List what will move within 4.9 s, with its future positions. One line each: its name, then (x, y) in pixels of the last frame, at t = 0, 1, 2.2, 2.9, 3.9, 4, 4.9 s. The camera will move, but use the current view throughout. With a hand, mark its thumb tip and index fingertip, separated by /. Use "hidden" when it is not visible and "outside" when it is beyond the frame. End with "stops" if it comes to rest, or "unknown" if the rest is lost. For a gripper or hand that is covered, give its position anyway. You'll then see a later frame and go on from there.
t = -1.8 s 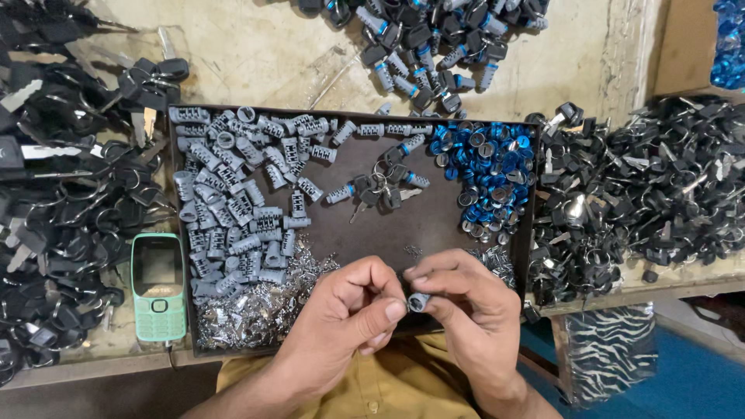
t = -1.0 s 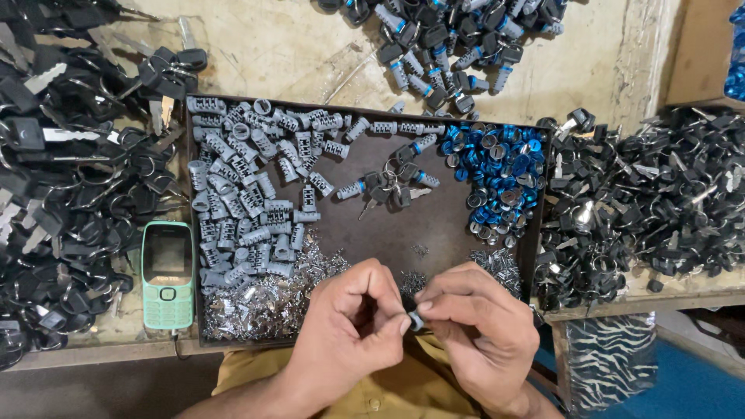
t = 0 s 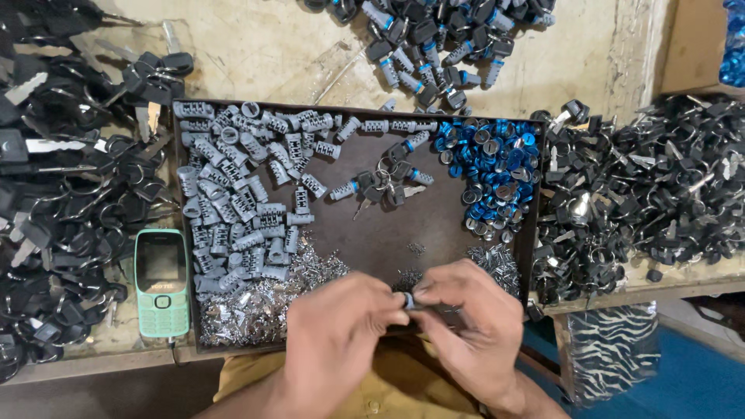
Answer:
bunch of black-headed keys with lock cylinders: (384, 180) (384, 180) (384, 180) (442, 304) (376, 172) (380, 177) (380, 177)
gray slotted lock cylinder: (406, 300) (411, 299) (347, 284) (348, 278) (342, 184) stops
blue metal lock cap: hidden (417, 295) (352, 282) (358, 280) (352, 180) stops
left hand: (397, 306)/(393, 297) (411, 316)/(402, 307) (351, 288)/(354, 277) (362, 285)/(363, 270) (319, 275)/(313, 261) (314, 279)/(308, 268) (390, 336)/(390, 341)
right hand: (418, 311)/(430, 297) (426, 306)/(417, 281) (415, 233)/(410, 204) (442, 278)/(435, 277) (369, 184)/(374, 162) (381, 218)/(373, 195) (395, 343)/(409, 339)

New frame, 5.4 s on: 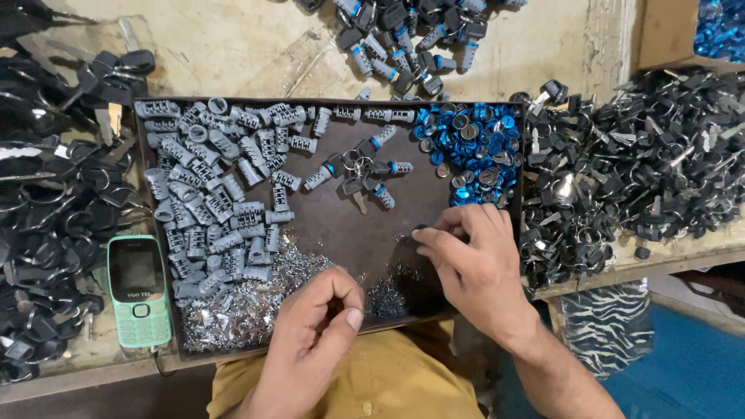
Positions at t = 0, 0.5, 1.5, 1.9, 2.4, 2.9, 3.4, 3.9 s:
left hand: (355, 317)/(350, 319) (356, 310)/(349, 312) (359, 303)/(349, 308) (364, 304)/(355, 309) (397, 298)/(391, 302) (400, 293)/(395, 297) (397, 300)/(389, 299) (365, 302)/(363, 304)
right hand: (427, 251)/(421, 234) (422, 237)/(413, 224) (416, 235)/(418, 225) (416, 227)/(420, 220) (424, 284)/(421, 281) (424, 292)/(419, 286) (417, 292)/(421, 283) (485, 284)/(487, 272)

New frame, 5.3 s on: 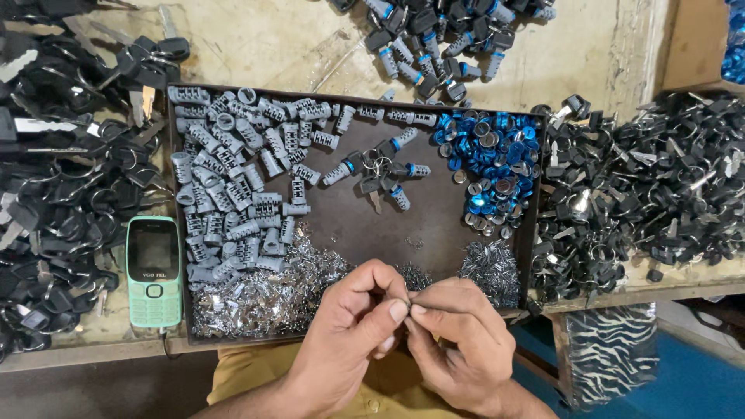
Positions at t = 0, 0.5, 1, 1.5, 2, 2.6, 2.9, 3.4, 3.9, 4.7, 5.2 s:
gray slotted lock cylinder: (298, 191) (298, 191) (298, 191) (350, 243) (390, 295) (384, 309) (384, 305) (380, 298) (386, 298) (396, 297) (371, 299)
blue metal lock cap: hidden hidden hidden hidden hidden hidden hidden hidden hidden (407, 293) (379, 298)
left hand: (402, 303)/(401, 305) (402, 305)/(399, 308) (373, 289)/(366, 297) (352, 281)/(346, 288) (375, 296)/(364, 302) (381, 311)/(361, 309) (377, 310)/(357, 307) (370, 313)/(374, 296) (346, 294)/(345, 290) (391, 307)/(384, 301) (379, 305)/(357, 258)
right hand: (409, 312)/(423, 305) (413, 312)/(430, 305) (390, 204)/(389, 181) (379, 251)/(369, 228) (409, 290)/(388, 276) (406, 304)/(386, 288) (407, 301)/(384, 287) (388, 307)/(386, 281) (461, 190)/(464, 179) (418, 300)/(410, 282) (391, 348)/(390, 294)

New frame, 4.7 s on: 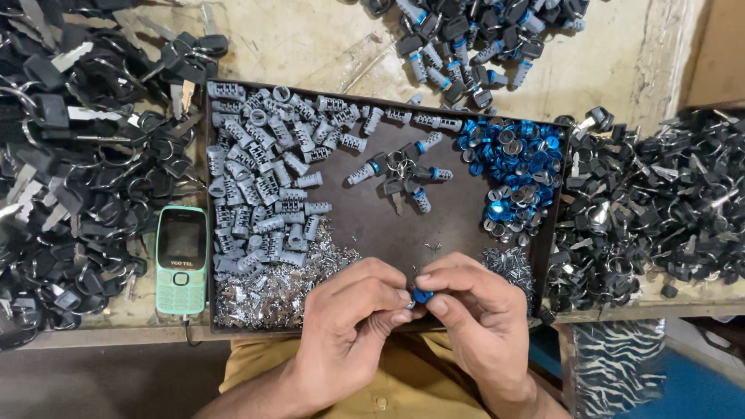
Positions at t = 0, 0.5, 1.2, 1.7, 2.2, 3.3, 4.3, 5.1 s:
bunch of black-headed keys with lock cylinders: (398, 173) (398, 173) (418, 171) (460, 283) (445, 309) (436, 315) (395, 311) (412, 174)
gray slotted lock cylinder: (412, 298) (389, 299) (361, 275) (366, 283) hidden hidden hidden (365, 195)
blue metal lock cap: (421, 294) (393, 298) (368, 274) (377, 285) hidden (400, 331) hidden (380, 193)
left hand: (406, 308)/(400, 301) (394, 305)/(375, 258) (363, 276)/(371, 269) (377, 292)/(377, 274) (386, 306)/(394, 285) (382, 323)/(401, 322) (388, 322)/(376, 275) (328, 296)/(323, 285)
right hand: (432, 302)/(425, 284) (403, 348)/(405, 294) (418, 194)/(412, 180) (461, 277)/(464, 260) (410, 305)/(424, 295) (375, 362)/(406, 311) (378, 325)/(379, 236) (379, 249)/(360, 236)

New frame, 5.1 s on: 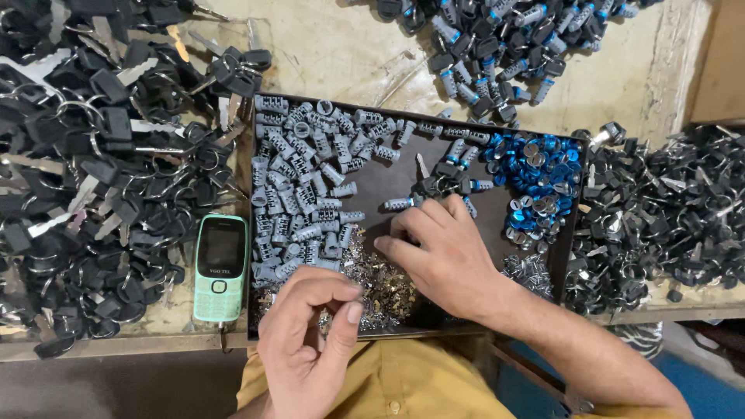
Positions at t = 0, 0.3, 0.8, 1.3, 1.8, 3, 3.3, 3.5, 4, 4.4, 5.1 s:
left hand: (357, 303)/(352, 292) (392, 333)/(387, 325) (413, 335)/(409, 332) (405, 322)/(396, 327) (434, 318)/(429, 323) (426, 315)/(421, 318) (431, 318)/(422, 321) (427, 319)/(422, 319) (414, 316)/(410, 318) (408, 323)/(403, 323) (434, 314)/(432, 319)
right hand: (400, 256)/(382, 243) (404, 333)/(408, 322) (440, 303)/(454, 277) (460, 247)/(467, 240) (454, 315)/(451, 313) (450, 327)/(450, 313) (444, 319)/(443, 310) (442, 316)/(444, 308) (517, 305)/(516, 292) (533, 293)/(536, 292) (442, 321)/(457, 317)

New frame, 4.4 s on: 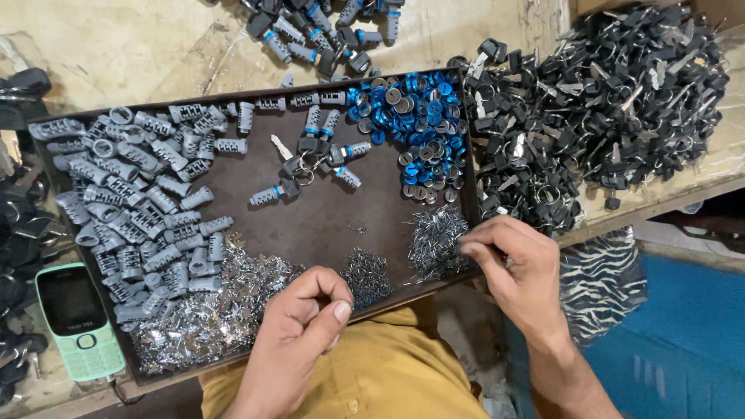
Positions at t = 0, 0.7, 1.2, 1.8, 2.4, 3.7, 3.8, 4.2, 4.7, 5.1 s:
gray slotted lock cylinder: (197, 199) (197, 199) (197, 199) (197, 199) (273, 207) (345, 311) (344, 309) (343, 313) (332, 297) (316, 309)
left hand: (347, 309)/(343, 310) (357, 296)/(360, 300) (365, 299)/(359, 304) (345, 284)/(341, 289) (307, 282)/(306, 293) (343, 317)/(320, 316) (341, 319)/(317, 314) (345, 316)/(322, 319) (320, 308)/(321, 301) (315, 305)/(308, 299)
right hand: (470, 241)/(472, 239) (371, 300)/(380, 291) (382, 302)/(387, 290) (365, 261)/(370, 243) (313, 216)/(281, 193) (374, 293)/(336, 287) (372, 291)/(335, 286) (364, 303)/(331, 291) (348, 308)/(336, 275) (381, 200)/(383, 171)

